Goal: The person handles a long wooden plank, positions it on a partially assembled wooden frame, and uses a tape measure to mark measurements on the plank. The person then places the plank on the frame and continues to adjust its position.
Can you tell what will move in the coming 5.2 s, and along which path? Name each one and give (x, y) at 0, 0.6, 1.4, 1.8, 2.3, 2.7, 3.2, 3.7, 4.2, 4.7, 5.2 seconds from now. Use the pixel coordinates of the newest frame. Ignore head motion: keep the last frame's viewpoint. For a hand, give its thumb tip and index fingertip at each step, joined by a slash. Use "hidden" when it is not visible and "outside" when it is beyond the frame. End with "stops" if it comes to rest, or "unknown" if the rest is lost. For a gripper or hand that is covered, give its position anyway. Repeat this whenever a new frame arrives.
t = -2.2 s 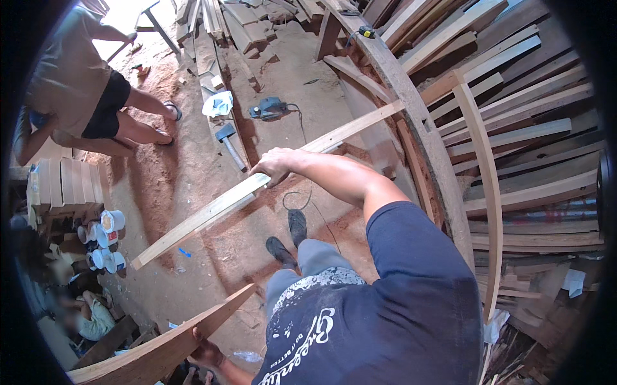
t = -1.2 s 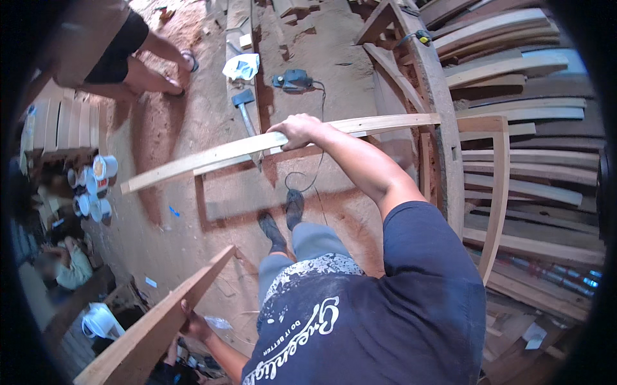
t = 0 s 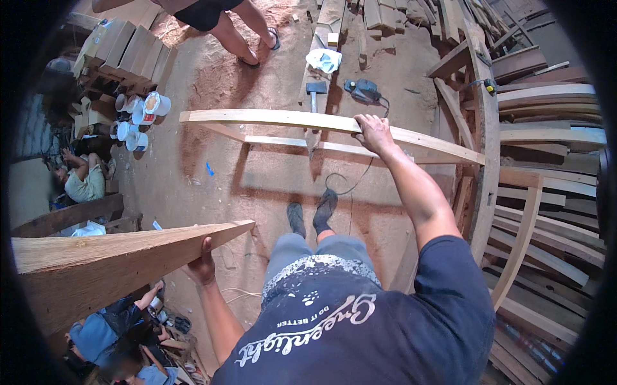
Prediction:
long wooden plank: (145, 258) (114, 239) (211, 69) (323, 90) (456, 382) outside outside (240, 368) (249, 336) (248, 310) (217, 305)
left hand: (210, 240)/(192, 231) (201, 233)/(188, 228) (235, 203)/(221, 184) (270, 209)/(275, 179) (296, 337)/(327, 329) outside (247, 292)/(256, 276) (227, 273)/(237, 266) (248, 277)/(232, 246) (228, 262)/(251, 265) (208, 165)/(214, 170)
right hand: (355, 134)/(357, 120) (355, 138)/(358, 117) (344, 251)/(350, 253) (327, 273)/(327, 274) (303, 297)/(319, 286) (277, 380)/(297, 375) outside outside (252, 384)/(262, 375) outside/(261, 378) outside

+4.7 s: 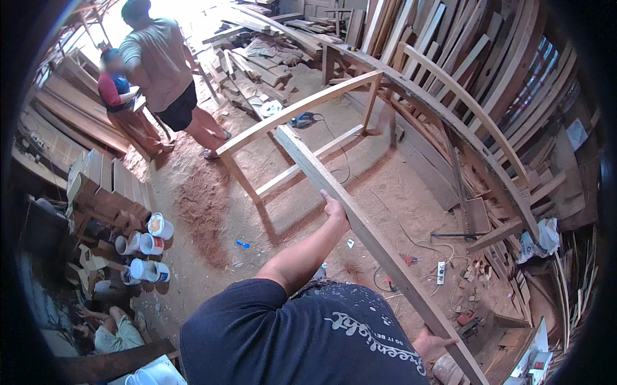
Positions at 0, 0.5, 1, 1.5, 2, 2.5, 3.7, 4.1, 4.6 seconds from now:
long wooden plank: (371, 241) (346, 256) (345, 257) (348, 263) (375, 273) (367, 267) (347, 264) (341, 254) (346, 259)
left hand: (323, 190)/(339, 199) (263, 157)/(268, 161) (261, 155)/(267, 166) (275, 158)/(271, 176) (268, 176)/(285, 183) (293, 187)/(291, 190) (304, 214)/(312, 220) (314, 210)/(302, 217) (312, 214)/(305, 219)
right hand: (457, 341)/(453, 332) (467, 355)/(464, 347) (478, 363)/(475, 356) (482, 374)/(480, 366) (489, 373)/(487, 365) (488, 369)/(485, 361) (423, 333)/(438, 331) (409, 328)/(424, 323) (407, 333)/(415, 327)

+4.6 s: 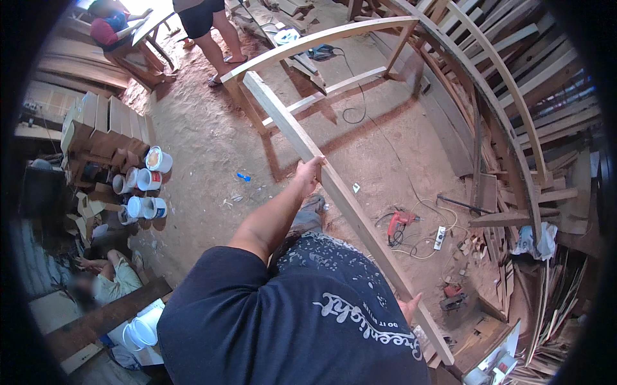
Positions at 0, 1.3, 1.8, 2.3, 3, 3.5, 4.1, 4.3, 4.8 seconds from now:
long wooden plank: (352, 210) (355, 271) (351, 272) (337, 252) (320, 227) (315, 227) (320, 232) stops
left hand: (322, 155)/(314, 159) (293, 184)/(295, 179) (297, 171)/(289, 172) (295, 187)/(299, 183) (302, 171)/(298, 177) (294, 169)/(293, 176) stops
right hand: (399, 298)/(408, 294) (371, 295)/(388, 302) (380, 299)/(372, 296) (366, 298)/(367, 298) (367, 307)/(380, 311) (363, 308)/(368, 312) (363, 307)/(375, 312) (363, 305)/(374, 310) (361, 303)/(373, 307)

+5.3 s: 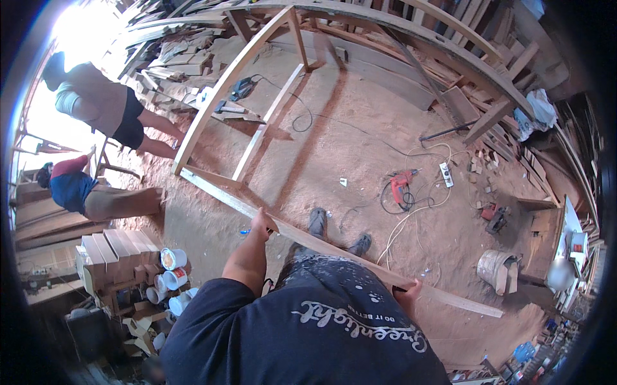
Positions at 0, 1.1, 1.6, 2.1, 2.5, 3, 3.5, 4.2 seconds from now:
long wooden plank: (328, 249) (369, 264) (368, 264) (334, 249) (322, 243) (320, 244) (321, 244) (346, 258)
left hand: (264, 207)/(267, 211) (271, 227)/(267, 225) (268, 229)/(266, 226) (266, 206)/(270, 212) (269, 205)/(274, 211) (264, 205)/(268, 211) (263, 205)/(267, 210) (266, 224)/(263, 223)
right hand: (397, 281)/(414, 278) (412, 272)/(405, 272) (411, 269)/(404, 270) (396, 285)/(410, 273) (399, 289)/(417, 274) (398, 286)/(410, 278) (398, 283)/(408, 276) (400, 273)/(402, 271)

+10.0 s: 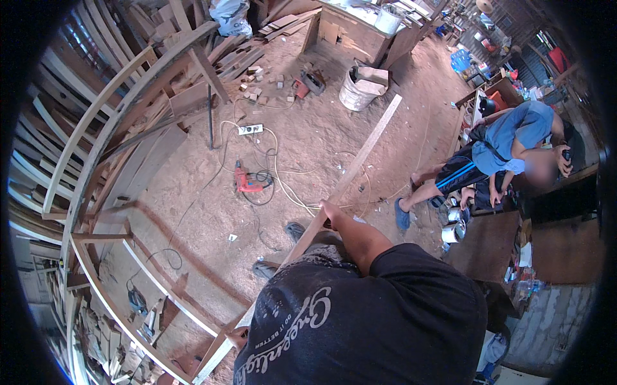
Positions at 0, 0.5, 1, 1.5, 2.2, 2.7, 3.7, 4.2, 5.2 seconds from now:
long wooden plank: (303, 244) (303, 242) (304, 242) (305, 242) (304, 243) (304, 242) (281, 278) (273, 285) (274, 287)
right hand: (319, 203)/(320, 208) (318, 203)/(319, 208) (319, 203)/(319, 208) (320, 202)/(320, 209) (321, 202)/(320, 210) (318, 202)/(319, 208) (322, 219)/(322, 210) (325, 206)/(324, 200) (328, 216)/(326, 201)

